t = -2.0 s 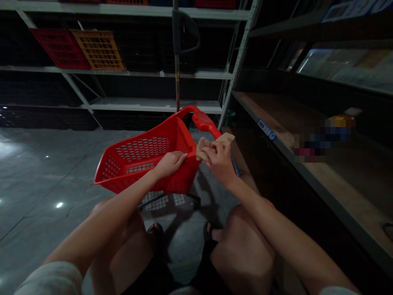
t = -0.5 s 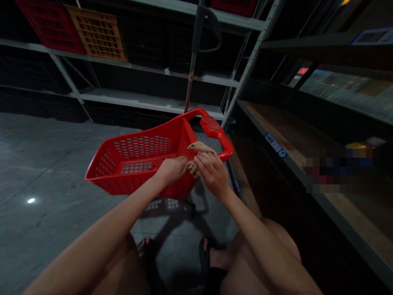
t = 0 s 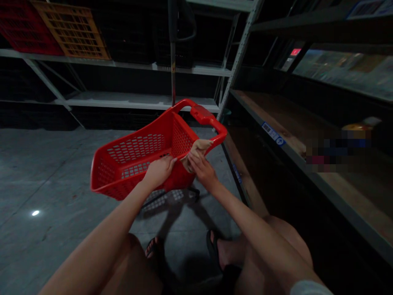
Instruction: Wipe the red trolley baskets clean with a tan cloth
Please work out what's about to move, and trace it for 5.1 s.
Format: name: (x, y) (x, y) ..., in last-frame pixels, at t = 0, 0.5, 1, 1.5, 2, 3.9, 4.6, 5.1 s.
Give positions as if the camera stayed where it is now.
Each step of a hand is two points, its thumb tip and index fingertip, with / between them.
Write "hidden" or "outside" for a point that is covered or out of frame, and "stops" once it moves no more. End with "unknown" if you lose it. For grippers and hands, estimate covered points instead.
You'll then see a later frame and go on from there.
red plastic shopping trolley: (157, 156) (161, 155) (167, 154) (172, 150) (176, 146) (180, 148) (182, 150) (182, 150)
tan cloth: (197, 152) (204, 140) (207, 139) (209, 135) (184, 161) (178, 195) (179, 195) (172, 205)
left hand: (175, 159)/(172, 164) (162, 166)/(160, 169) (167, 169)/(165, 176) (166, 173)/(166, 179) (173, 175)/(173, 180) (176, 178)/(176, 186) (181, 180)/(183, 181) (182, 179)/(181, 184)
right hand: (197, 163)/(188, 155) (201, 156)/(193, 146) (205, 146)/(199, 135) (208, 142)/(203, 135) (190, 162)/(183, 156) (179, 190)/(180, 186) (177, 192)/(178, 186) (171, 203)/(173, 195)

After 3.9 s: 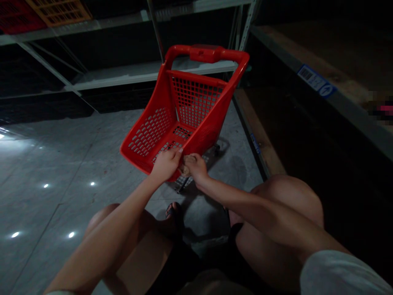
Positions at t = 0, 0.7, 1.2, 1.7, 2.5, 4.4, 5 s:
red plastic shopping trolley: (181, 116) (183, 118) (183, 118) (179, 120) (176, 127) hidden (184, 104)
tan cloth: (186, 167) (186, 167) (179, 178) (212, 120) (219, 95) (201, 113) (203, 116)
left hand: (181, 150)/(182, 159) (184, 152)/(189, 154) (185, 151)/(187, 157) (185, 153)/(188, 157) (186, 156)/(192, 157) unknown
right hand: (186, 163)/(187, 159) (183, 165)/(184, 159) (178, 175)/(179, 168) (208, 121)/(213, 114) (223, 101)/(224, 86) (209, 121)/(204, 114) (207, 126)/(206, 121)

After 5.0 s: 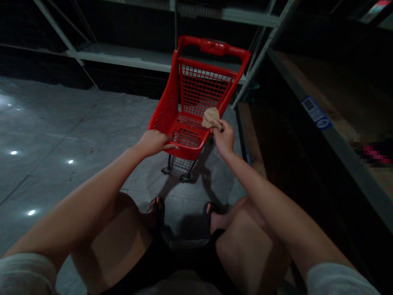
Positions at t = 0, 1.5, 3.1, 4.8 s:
red plastic shopping trolley: (195, 102) (176, 97) (164, 99) (151, 116)
tan cloth: (211, 118) (203, 137) (194, 154) (225, 138)
left hand: (178, 145)/(167, 144) (193, 144)/(189, 146) (188, 147)/(183, 149) (169, 131)/(155, 134)
right hand: (212, 128)/(212, 123) (202, 145)/(203, 140) (196, 154)/(196, 151) (217, 143)/(221, 139)

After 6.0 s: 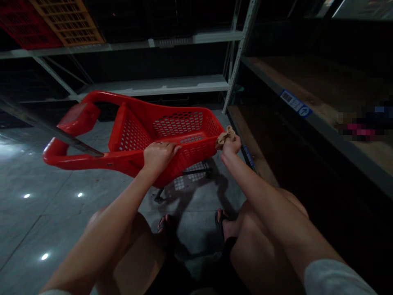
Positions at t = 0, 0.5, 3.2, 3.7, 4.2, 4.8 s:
tan cloth: (225, 137) (182, 154) (202, 156) (195, 148) (183, 150) (175, 173)
left hand: (179, 146)/(172, 148) (175, 148)/(176, 146) (170, 147)/(170, 146) (167, 147)/(170, 146) (167, 148)/(170, 146) (152, 149)/(158, 141)
right hand: (227, 138)/(230, 135) (177, 159)/(177, 153) (203, 159)/(203, 154) (192, 157)/(187, 152) (189, 154)/(183, 147) (180, 176)/(172, 174)

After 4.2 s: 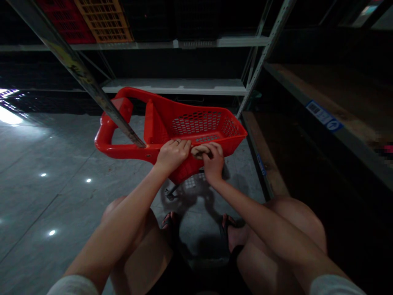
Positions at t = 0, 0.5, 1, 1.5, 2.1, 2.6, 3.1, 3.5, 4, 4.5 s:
red plastic shopping trolley: (178, 135) (177, 135) (176, 137) (174, 132) (177, 129) (178, 130) (177, 129) (178, 132) (191, 128) (199, 136)
tan cloth: (200, 150) (188, 171) (180, 162) (154, 143) (180, 174) (183, 176) (172, 150) (209, 135) (185, 147) (185, 64)
left hand: (186, 146)/(189, 144) (176, 146)/(182, 138) (119, 133)/(97, 106) (126, 122)/(123, 106) (147, 122)/(141, 106) (152, 124)/(145, 104) (152, 124)/(145, 105) (159, 128)/(152, 106) (163, 135)/(168, 131) (181, 141)/(182, 144)
right hand: (205, 155)/(200, 148) (193, 176)/(185, 173) (181, 170)/(173, 169) (162, 149)/(150, 146) (186, 173)/(178, 171) (187, 177)/(181, 176) (177, 149)/(168, 142) (211, 135)/(209, 124) (185, 145)/(183, 138) (188, 61)/(191, 49)

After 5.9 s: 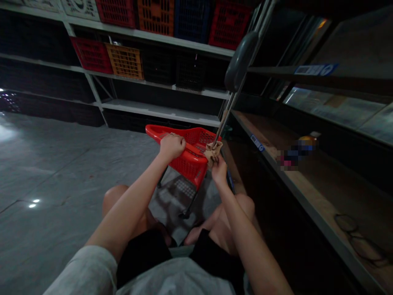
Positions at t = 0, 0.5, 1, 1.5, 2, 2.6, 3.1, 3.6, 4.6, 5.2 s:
red plastic shopping trolley: (187, 151) (191, 156) (194, 155) stops
tan cloth: (212, 152) (214, 155) (206, 152) (197, 149) (228, 155) (223, 154) (194, 149) (232, 150) (216, 160) (194, 160)
left hand: (183, 141)/(181, 145) (194, 152)/(195, 150) (188, 153)/(183, 158) (183, 152)/(180, 158) (186, 153)/(182, 158) (187, 153)/(182, 159) (186, 152)/(182, 158) (185, 153)/(181, 159) (213, 163)/(212, 153) (189, 165)/(190, 154)
right hand: (211, 159)/(209, 152) (221, 160)/(215, 150) unknown

